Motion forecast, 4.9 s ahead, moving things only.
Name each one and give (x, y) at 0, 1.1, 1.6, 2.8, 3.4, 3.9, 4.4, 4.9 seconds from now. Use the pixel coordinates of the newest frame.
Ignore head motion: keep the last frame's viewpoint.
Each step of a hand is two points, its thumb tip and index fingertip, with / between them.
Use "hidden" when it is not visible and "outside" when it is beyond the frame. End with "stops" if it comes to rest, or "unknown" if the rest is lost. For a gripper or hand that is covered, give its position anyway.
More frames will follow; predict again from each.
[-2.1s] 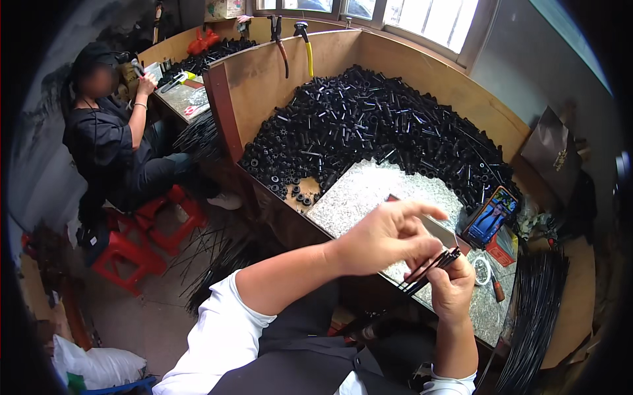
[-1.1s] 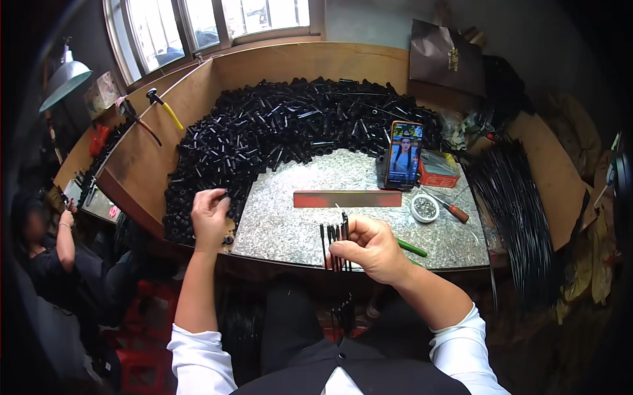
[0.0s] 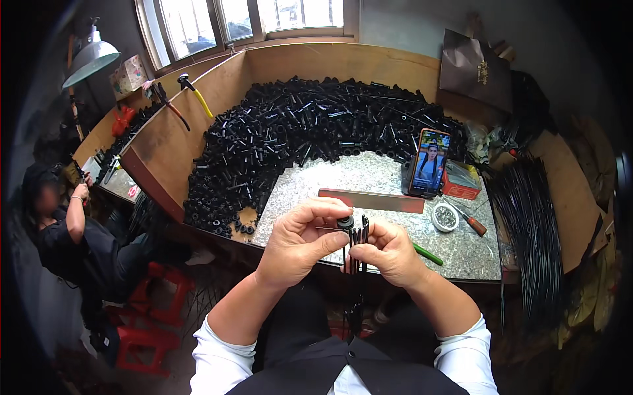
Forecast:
bundle of black umbrella ribs threaded on wire: (355, 269) (351, 272) (347, 289) (329, 250) (312, 252) (315, 260) (318, 270) (321, 272)
black plastic umbrella runner: (345, 223) (347, 230) (344, 252) (328, 239) (311, 240) (313, 251) (317, 262) (320, 264)
green-handled pincers: (419, 251) (419, 251) (419, 251) (419, 251) (419, 251) (396, 240) (371, 243) (372, 251)
left hand: (342, 239)/(348, 211) (340, 244)/(352, 221) (340, 255)/(355, 228) (338, 249)/(338, 228) (323, 237)/(312, 219) (331, 250)/(323, 250) (340, 266)/(324, 255) (354, 279)/(331, 244)
right hand: (351, 248)/(350, 243) (353, 252)/(338, 256) (348, 272)/(336, 270) (331, 255)/(339, 252) (377, 259)/(390, 250) (404, 256)/(414, 252) (400, 248)/(411, 235) (400, 248)/(402, 233)

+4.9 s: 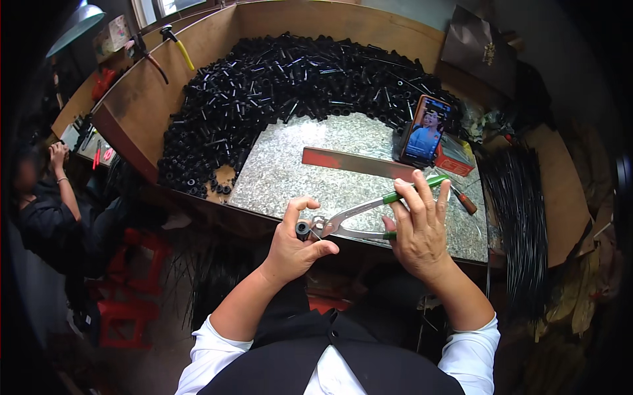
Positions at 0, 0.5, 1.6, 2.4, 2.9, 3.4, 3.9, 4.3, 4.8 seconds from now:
bundle of black umbrella ribs threaded on wire: (304, 238) (301, 247) (309, 263) (308, 259) (300, 264) (300, 264) (301, 263) (316, 268) (316, 274)
black plastic umbrella runner: (303, 229) (299, 240) (306, 257) (305, 253) (299, 257) (299, 258) (300, 257) (316, 261) (316, 269)
green-handled pincers: (374, 217) (367, 249) (350, 268) (347, 261) (437, 191) (427, 183) (429, 177) (416, 187) (372, 240)
left hand: (340, 248)/(316, 207) (334, 263)/(319, 235) (335, 292)/(329, 255) (341, 280)/(326, 231) (326, 287)/(316, 233) (326, 287)/(319, 236) (328, 283)/(320, 235) (343, 291)/(338, 238) (348, 294)/(343, 241)
right hand: (392, 218)/(396, 201) (382, 259)/(395, 253) (387, 284)/(364, 257) (369, 271)/(372, 260) (449, 207)/(451, 202) (442, 197)/(443, 192) (438, 192)/(444, 188) (412, 203)/(414, 204) (355, 251)/(355, 242)

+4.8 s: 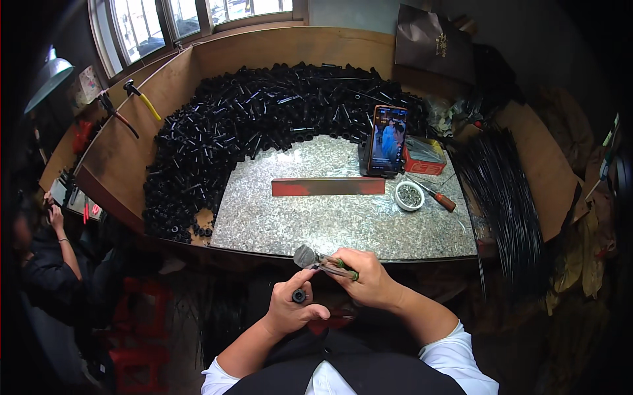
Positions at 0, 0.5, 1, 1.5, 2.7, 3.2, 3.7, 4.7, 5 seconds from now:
bundle of black umbrella ribs threaded on wire: (299, 300) (296, 300) (287, 294) (286, 295) (282, 292) (281, 293) (288, 292) (272, 282) (277, 281)
black plastic umbrella runner: (298, 295) (295, 295) (285, 289) (284, 289) (280, 287) (280, 288) (284, 287) (267, 276) (273, 276)
green-handled pincers: (330, 266) (324, 259) (314, 280) (315, 279) (322, 281) (320, 283) (326, 282) (317, 285) (319, 282)
left hand: (333, 315)/(319, 266) (330, 315)/(312, 264) (310, 313)/(293, 256) (311, 312)/(293, 256) (303, 307)/(290, 253) (302, 307)/(289, 253) (316, 307)/(294, 253) (304, 293)/(283, 251) (310, 292)/(286, 251)
right hand: (331, 273)/(330, 264) (324, 271)/(325, 262) (299, 291)/(302, 284) (298, 290)/(301, 285) (295, 289)/(293, 281) (295, 290)/(294, 282) (297, 290)/(298, 286) (353, 288)/(329, 263) (355, 284)/(330, 260)

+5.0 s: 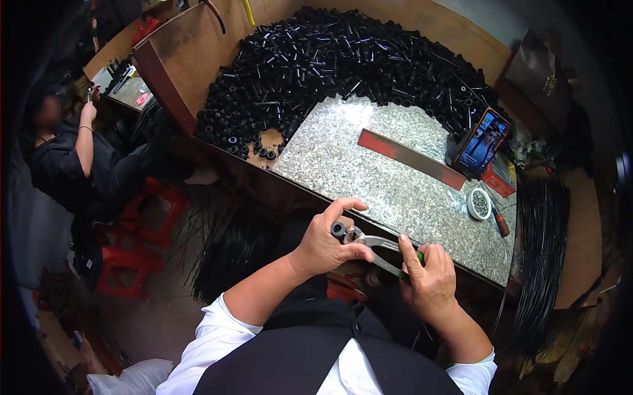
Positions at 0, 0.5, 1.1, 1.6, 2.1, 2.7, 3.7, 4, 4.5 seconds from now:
bundle of black umbrella ribs threaded on wire: (340, 236) (345, 236) (345, 242) (280, 200) hidden hidden hidden hidden hidden
black plastic umbrella runner: (338, 229) (342, 229) (343, 236) (274, 192) hidden hidden hidden hidden hidden
green-handled pincers: (388, 254) (389, 257) (394, 266) (416, 236) (453, 219) stops
bunch of long black umbrella ribs: hidden hidden hidden hidden hidden hidden (569, 247) (587, 240) (605, 195)
left hand: (375, 261)/(360, 208) (378, 263)/(364, 210) (374, 259)/(372, 220) (237, 202)/(287, 142) (113, 129)/(155, 92) (262, 206)/(252, 195) outside outside (405, 366)/(447, 332)
right hand: (410, 267)/(404, 235) (412, 278)/(403, 240) (416, 285)/(402, 254) (413, 264)/(422, 226) (481, 233)/(489, 225) (530, 268)/(542, 266) (569, 252)/(570, 254) (587, 247)/(589, 249) (602, 206)/(603, 221)

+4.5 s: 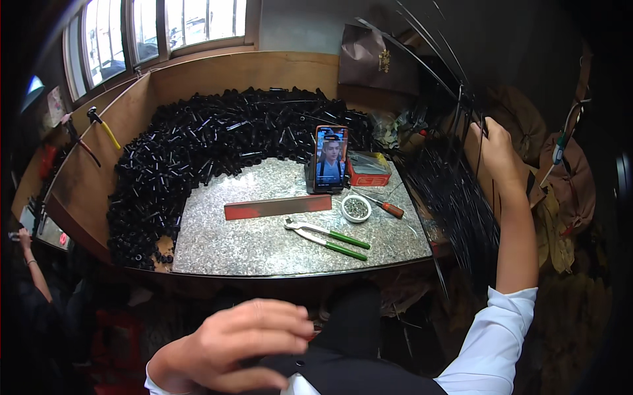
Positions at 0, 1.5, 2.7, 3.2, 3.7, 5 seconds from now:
bunch of long black umbrella ribs: (473, 111) (202, 204) (195, 207) (194, 206) (211, 204) (241, 172)
left hand: (290, 383)/(303, 346) (212, 188)/(206, 181) (208, 197)/(207, 188) (213, 190)/(212, 181) (236, 195)/(232, 181) (260, 169)/(265, 163)
right hand: (474, 122)/(485, 133) (285, 287)/(281, 256) (419, 214)/(425, 214) (431, 212)/(435, 213) (438, 179)/(438, 183) (303, 256)/(292, 267)

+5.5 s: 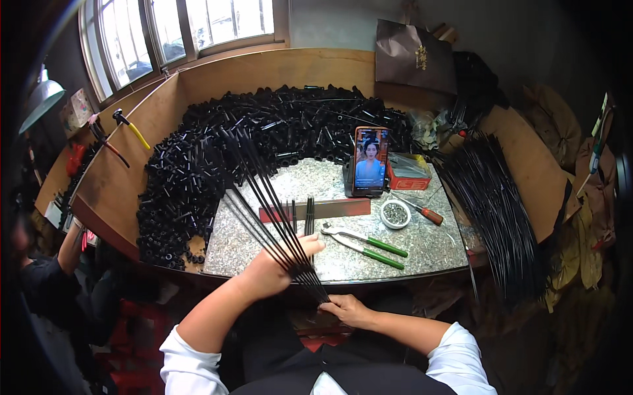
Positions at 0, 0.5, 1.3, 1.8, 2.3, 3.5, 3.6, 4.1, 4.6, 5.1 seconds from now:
bunch of long black umbrella ribs: (293, 252) (309, 266) (311, 261) (310, 258) (309, 255) (307, 252) (308, 251) (306, 252) (306, 251) hidden
thin metal wire: hidden hidden hidden hidden hidden hidden (422, 146) (318, 191) stops
left hand: (303, 267)/(321, 247) (319, 301)/(325, 262) (322, 293)/(320, 248) stops
right hand: (322, 306)/(320, 309) (322, 298)/(317, 289) (338, 314)/(334, 300) (356, 296)/(351, 280) (388, 234)/(387, 223) (427, 162)/(425, 158) (426, 147)/(427, 145) (334, 199)/(325, 190) (334, 197)/(327, 192) (332, 194)/(326, 190)

